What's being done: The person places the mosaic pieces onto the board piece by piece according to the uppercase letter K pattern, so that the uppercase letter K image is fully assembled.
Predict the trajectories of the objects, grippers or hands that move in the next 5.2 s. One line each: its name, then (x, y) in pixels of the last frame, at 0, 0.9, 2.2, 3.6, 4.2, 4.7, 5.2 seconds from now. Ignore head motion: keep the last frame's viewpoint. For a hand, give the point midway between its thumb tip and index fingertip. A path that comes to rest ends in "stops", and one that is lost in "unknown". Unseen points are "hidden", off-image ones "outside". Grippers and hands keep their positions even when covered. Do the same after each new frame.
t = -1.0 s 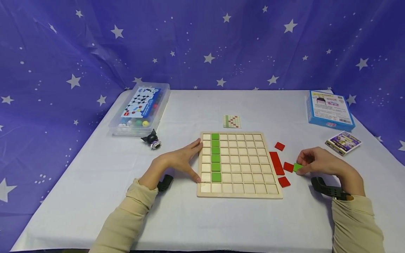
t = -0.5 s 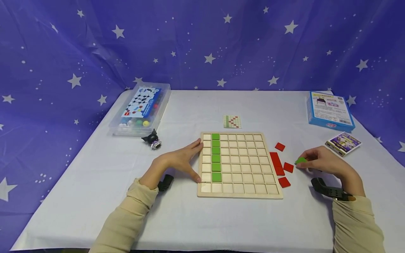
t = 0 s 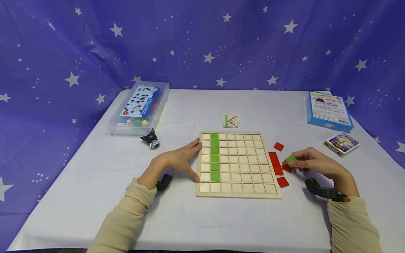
green square tile: (291, 160) (220, 177) (216, 187) stops
red square tile: (278, 146) (278, 146) (278, 146) (282, 139) (280, 138) (247, 149) (225, 156)
right hand: (288, 165) (220, 178) (222, 179) (282, 141) (278, 136) (245, 147) (225, 156)

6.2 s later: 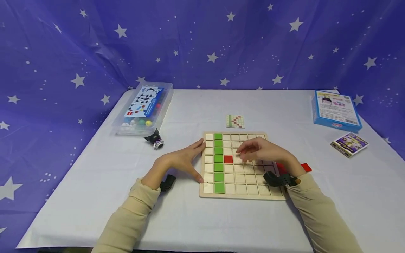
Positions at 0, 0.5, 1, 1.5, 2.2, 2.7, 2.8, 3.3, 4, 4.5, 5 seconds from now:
red square tile: (286, 155) (290, 155) (296, 148) (298, 149) (281, 139) (248, 142) (242, 143) (237, 151) stops
right hand: (240, 156) (276, 150) (295, 136) (299, 151) (281, 141) (246, 141) (241, 142) (237, 150) (239, 150) (251, 148) (291, 152)

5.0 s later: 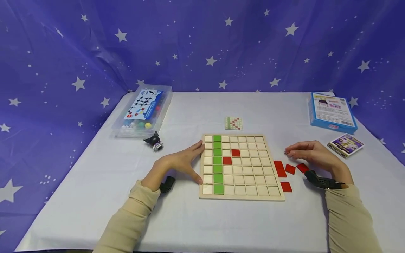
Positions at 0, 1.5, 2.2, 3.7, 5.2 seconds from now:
red square tile: (302, 168) (300, 154) (262, 139) (244, 145) (244, 146)
right hand: (288, 153) (299, 157) (261, 139) (244, 144) (258, 147)

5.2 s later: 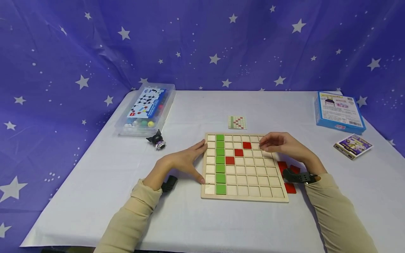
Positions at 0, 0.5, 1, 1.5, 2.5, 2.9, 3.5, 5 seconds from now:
red square tile: (282, 165) (282, 165) (295, 150) (298, 149) (258, 133) (255, 138) stops
red square tile: (294, 169) (294, 169) (294, 169) (294, 169) hidden hidden hidden (285, 160)
right hand: (262, 147) (282, 160) (296, 151) (295, 152) (258, 132) (255, 136) (262, 137) (288, 162)

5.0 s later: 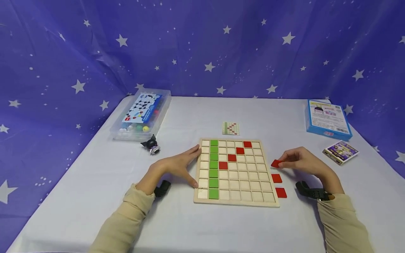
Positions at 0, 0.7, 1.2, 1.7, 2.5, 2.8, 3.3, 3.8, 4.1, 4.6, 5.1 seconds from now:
red square tile: (276, 164) (279, 164) (279, 162) (269, 157) (235, 167) (234, 173) stops
red square tile: (277, 179) (277, 179) (277, 179) (277, 179) (277, 179) (277, 179) (277, 179) (277, 179) (277, 179) (276, 178) (285, 168)
right hand: (279, 166) (281, 166) (280, 163) (270, 157) (235, 166) (232, 171) (232, 174) (233, 175) (242, 176) (277, 176) (286, 172)

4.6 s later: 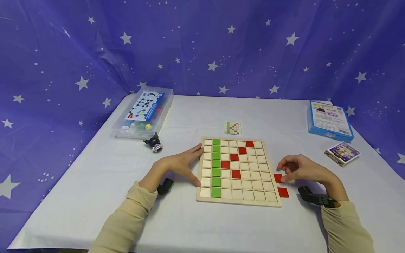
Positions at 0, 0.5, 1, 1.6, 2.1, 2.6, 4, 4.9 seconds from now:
red square tile: (278, 178) (288, 168) (290, 167) (282, 163) (275, 166) (258, 168) (247, 184) (247, 184)
right hand: (279, 175) (288, 172) (287, 171) (280, 163) (273, 168) (255, 167) (247, 185) (270, 186)

